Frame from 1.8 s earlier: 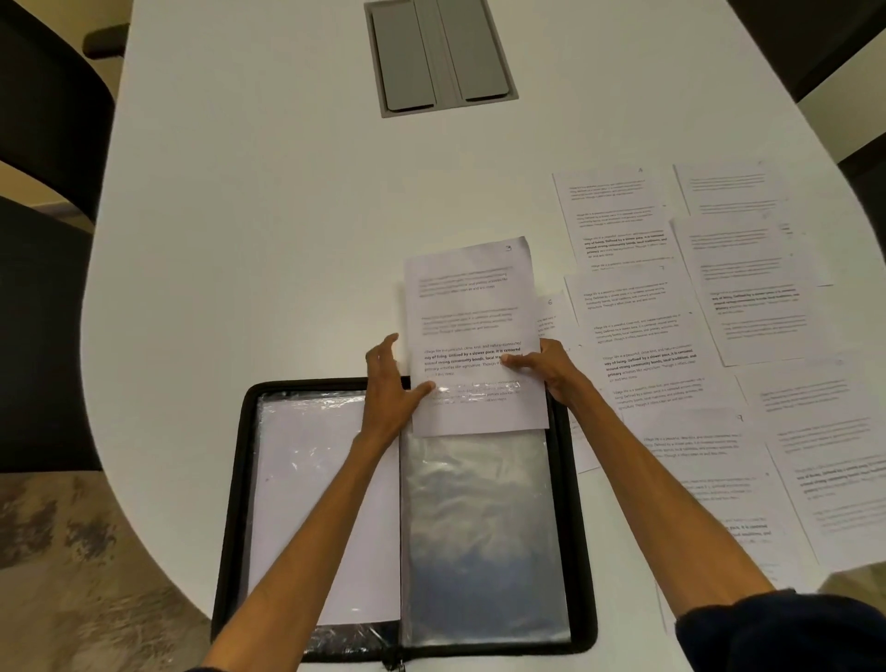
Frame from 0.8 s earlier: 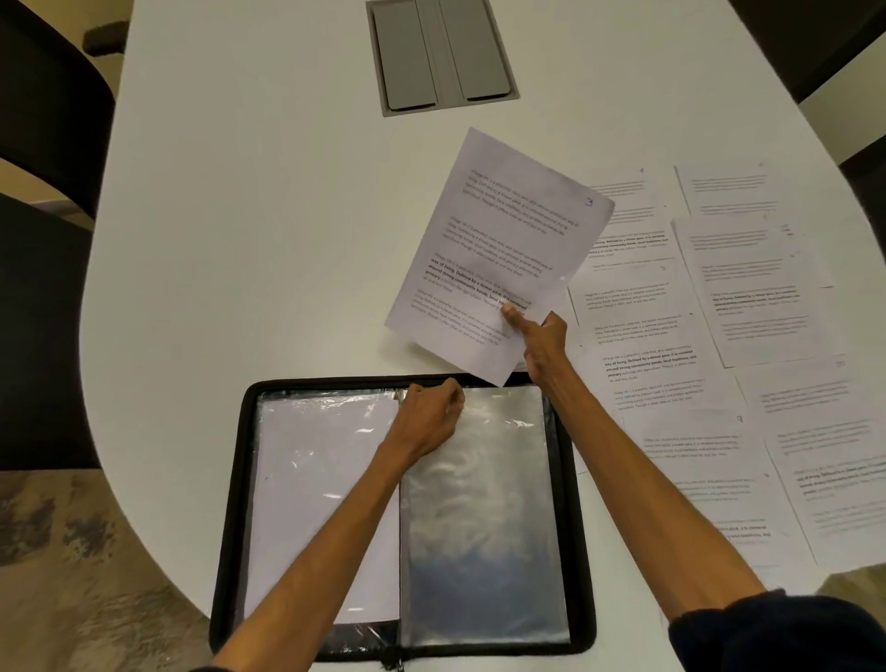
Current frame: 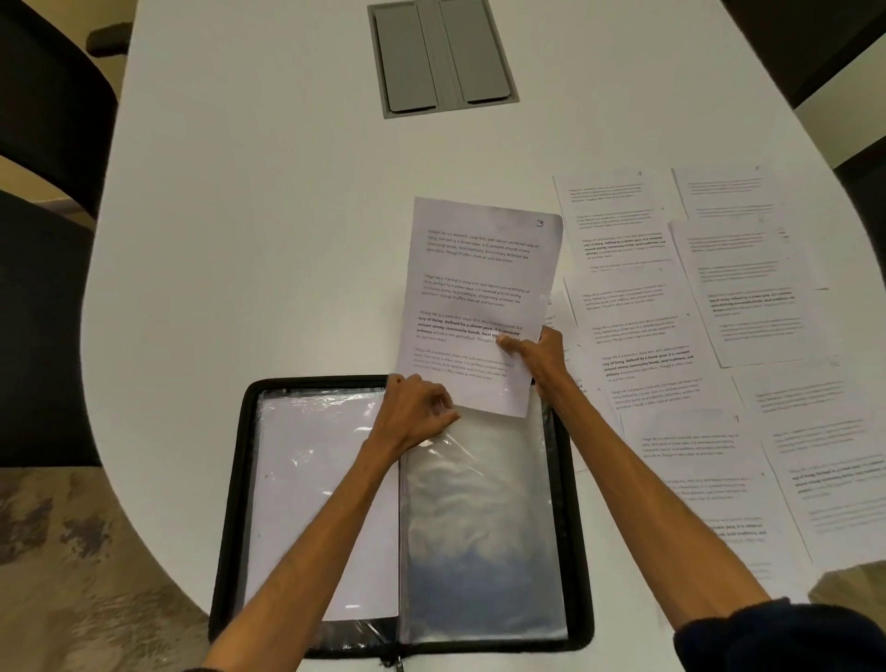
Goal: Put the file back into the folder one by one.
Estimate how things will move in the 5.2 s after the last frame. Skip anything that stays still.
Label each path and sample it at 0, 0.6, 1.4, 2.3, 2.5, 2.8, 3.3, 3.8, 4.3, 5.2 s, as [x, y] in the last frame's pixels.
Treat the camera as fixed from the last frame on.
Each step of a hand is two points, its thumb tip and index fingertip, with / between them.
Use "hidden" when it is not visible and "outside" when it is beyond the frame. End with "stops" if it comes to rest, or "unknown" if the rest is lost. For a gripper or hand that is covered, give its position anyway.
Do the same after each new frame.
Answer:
printed sheet numbered 3: [479, 306] [496, 299] [472, 314] [472, 354] [470, 360] [470, 366] [465, 375] [471, 394] [471, 431] [478, 469]
left hand: [460, 411]/[449, 404] [437, 403]/[432, 400] [434, 392]/[430, 390] [415, 361]/[415, 352] [413, 365]/[418, 361] [421, 347]/[412, 339] [413, 366]/[401, 352] [415, 368]/[404, 355] [419, 361]/[406, 343] [451, 403]/[440, 362]
right hand: [498, 338]/[509, 327] [513, 327]/[520, 317] [501, 339]/[509, 322] [495, 356]/[497, 344] [508, 337]/[508, 339] [511, 345]/[513, 344] [501, 361]/[504, 355] [502, 358]/[505, 353] [513, 363]/[517, 359] [512, 362]/[510, 357]

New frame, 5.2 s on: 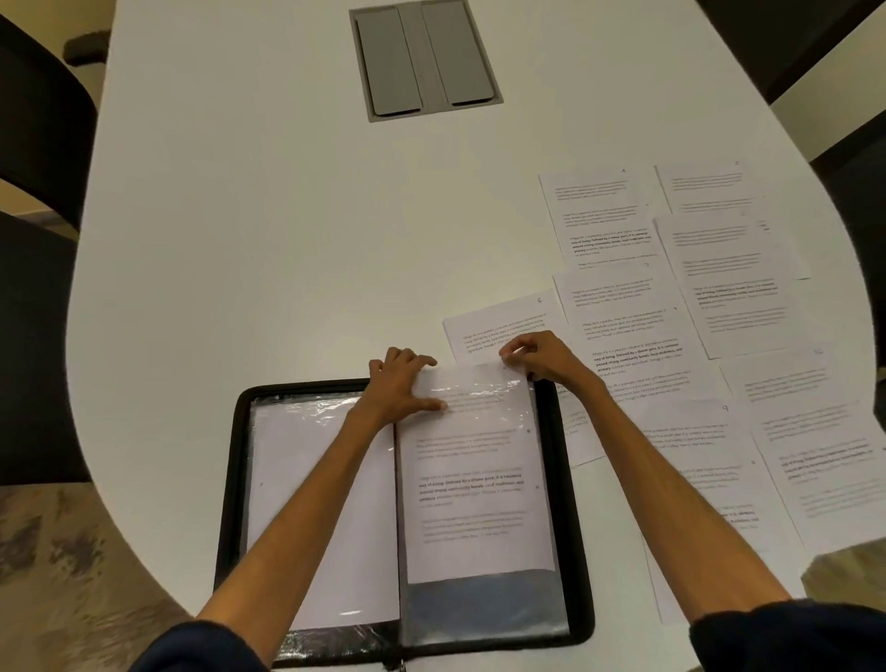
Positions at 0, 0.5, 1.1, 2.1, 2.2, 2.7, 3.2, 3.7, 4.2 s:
printed sheet numbered 3: [475, 468] [476, 501] [472, 515] [311, 523] [315, 517] [325, 524] [312, 500] stops
clear plastic sleeve: [480, 513] [479, 512] [475, 527] [307, 541] [311, 533] [324, 532] [312, 504] stops
left hand: [446, 404]/[433, 364] [437, 397]/[432, 395] [486, 411]/[449, 409] [267, 434]/[260, 436] [255, 442]/[247, 440] [289, 475]/[291, 453] [420, 389]/[415, 382] [496, 321]/[485, 312] [582, 248]/[554, 241]
right hand: [505, 361]/[503, 356] [504, 399]/[505, 394] [496, 383]/[491, 368] [344, 486]/[341, 440] [342, 495]/[336, 448] [344, 477]/[339, 443] [483, 376]/[489, 362] [566, 314]/[573, 304] [630, 251]/[644, 241]

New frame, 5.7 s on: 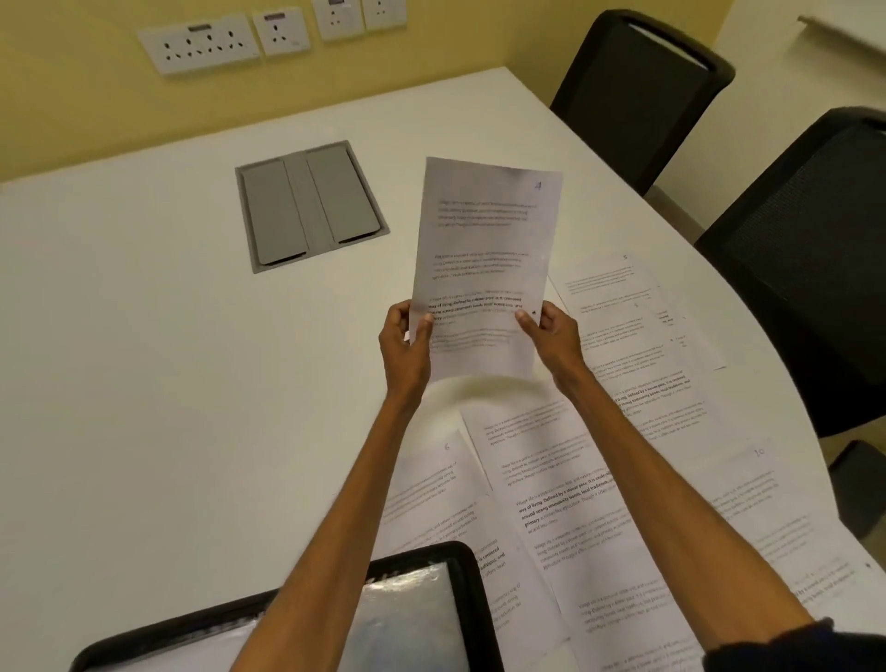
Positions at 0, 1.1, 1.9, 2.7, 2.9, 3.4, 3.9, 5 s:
printed sheet numbered 4: [485, 270] [340, 501] [379, 453] [352, 457] [349, 459] [338, 466] [365, 487] [367, 500]
clear plastic sleeve: [408, 623] [408, 623] [408, 623] outside outside outside outside outside
left hand: [427, 315]/[423, 306] [259, 569]/[252, 547] [322, 644]/[315, 599] [355, 643]/[353, 620] [374, 655]/[370, 619] [375, 639]/[376, 617] [320, 614]/[330, 612] [336, 637]/[334, 615]
right hand: [518, 315]/[522, 305] [392, 520]/[401, 493] [412, 492]/[428, 471] [378, 506]/[388, 489] [377, 511]/[386, 496] [371, 510]/[381, 495] [403, 517]/[409, 495] [403, 519]/[410, 497]

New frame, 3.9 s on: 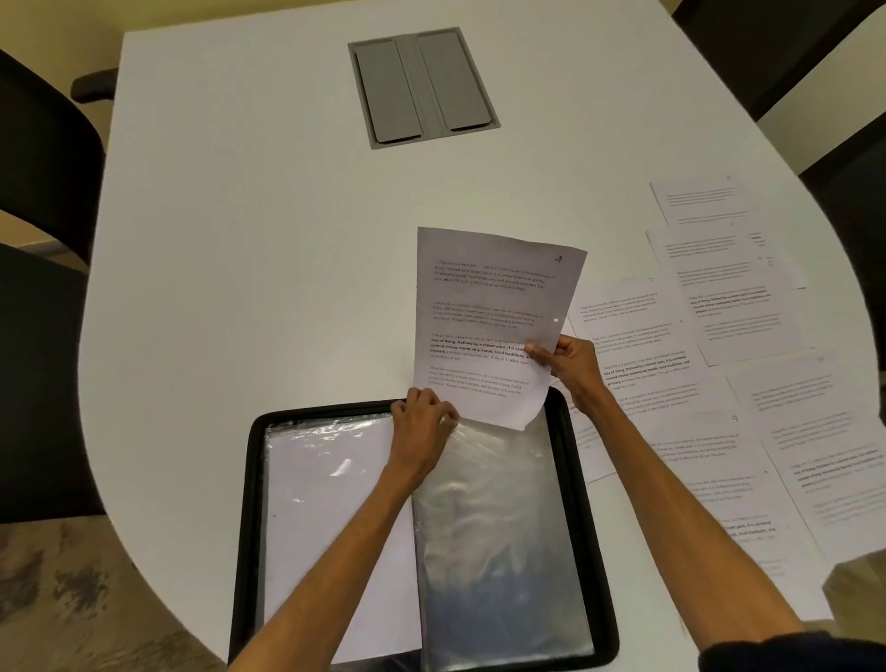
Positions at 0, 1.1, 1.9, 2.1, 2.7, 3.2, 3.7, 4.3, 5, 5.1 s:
printed sheet numbered 4: [493, 327] [490, 340] [474, 346] [466, 354] [466, 374] [476, 404] [476, 429] [467, 447] [466, 432] [465, 430]
left hand: [450, 413]/[454, 416] [466, 427]/[460, 416] [424, 410]/[424, 408] [421, 411]/[421, 409] [403, 379]/[396, 369] [412, 384]/[401, 367] [412, 404]/[406, 386] [408, 406]/[400, 387] [403, 383]/[392, 363] [399, 386]/[389, 366]
right hand: [529, 349]/[531, 336] [525, 353]/[527, 341] [517, 350]/[518, 336] [507, 357]/[508, 344] [508, 383]/[507, 367] [510, 381]/[511, 378] [512, 369]/[516, 371] [508, 378]/[520, 345] [516, 379]/[517, 366] [515, 375]/[518, 362]

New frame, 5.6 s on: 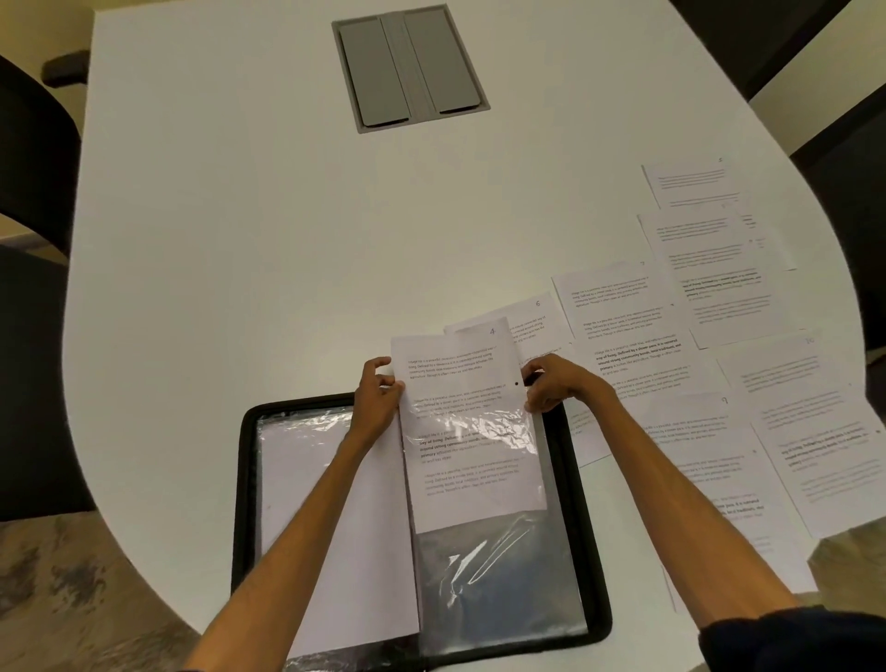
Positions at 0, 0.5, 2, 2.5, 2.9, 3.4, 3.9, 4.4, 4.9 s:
printed sheet numbered 4: [467, 427] [476, 427] [476, 491] [470, 502] [485, 494] [487, 503] [487, 522] [492, 518] [491, 505]
left hand: [398, 383]/[389, 363] [413, 385]/[407, 354] [414, 392]/[420, 390] [432, 420]/[423, 400] [430, 401]/[422, 409] [434, 399]/[436, 396] [428, 403]/[427, 404] [430, 410]/[428, 397] [456, 402]/[458, 403]
right hand: [530, 413]/[521, 389] [513, 380]/[515, 364] [505, 385]/[498, 376] [496, 405]/[495, 389] [521, 405]/[512, 380] [514, 397]/[514, 394] [517, 410]/[513, 405] [523, 400]/[525, 376] [567, 386]/[577, 366]

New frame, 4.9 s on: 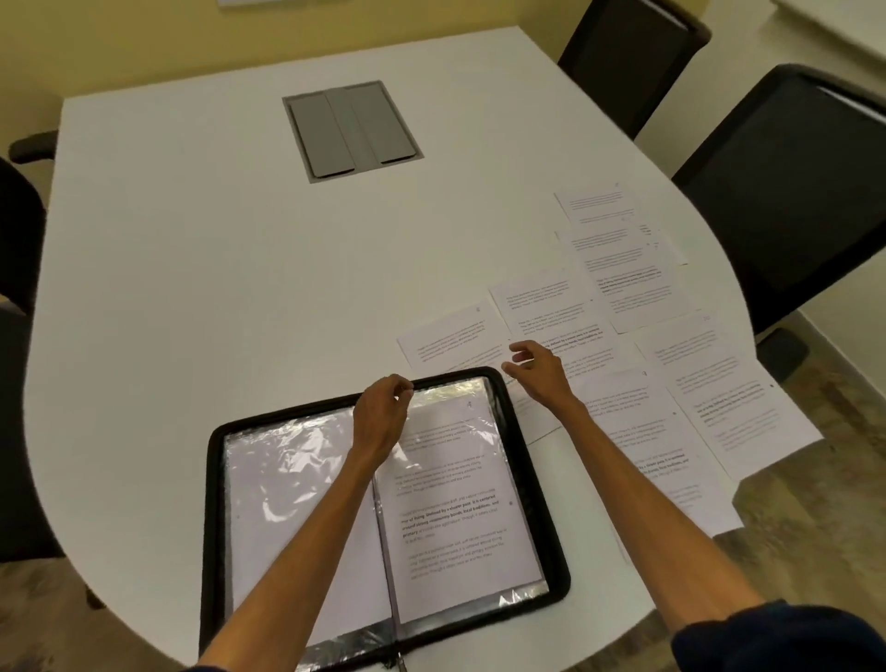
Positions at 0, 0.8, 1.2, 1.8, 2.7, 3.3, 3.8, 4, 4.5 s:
printed sheet numbered 5: [597, 204] [597, 204] [597, 204] [597, 204] [605, 210] [662, 145] [641, 147] [626, 174] [531, 273]
left hand: [409, 392]/[411, 393] [498, 350]/[494, 350] [563, 296]/[555, 293] [575, 230]/[560, 227] [574, 227]/[565, 219] [611, 212]/[581, 198] [618, 164]/[596, 164] [595, 181]/[586, 185] [504, 286]/[495, 294]
right hand: [504, 368]/[512, 352] [567, 313]/[569, 306] [621, 270]/[623, 266] [645, 236]/[643, 235] [646, 231]/[649, 232] [709, 152]/[705, 156] [701, 149]/[698, 151] [679, 180]/[674, 182] [584, 279]/[581, 272]

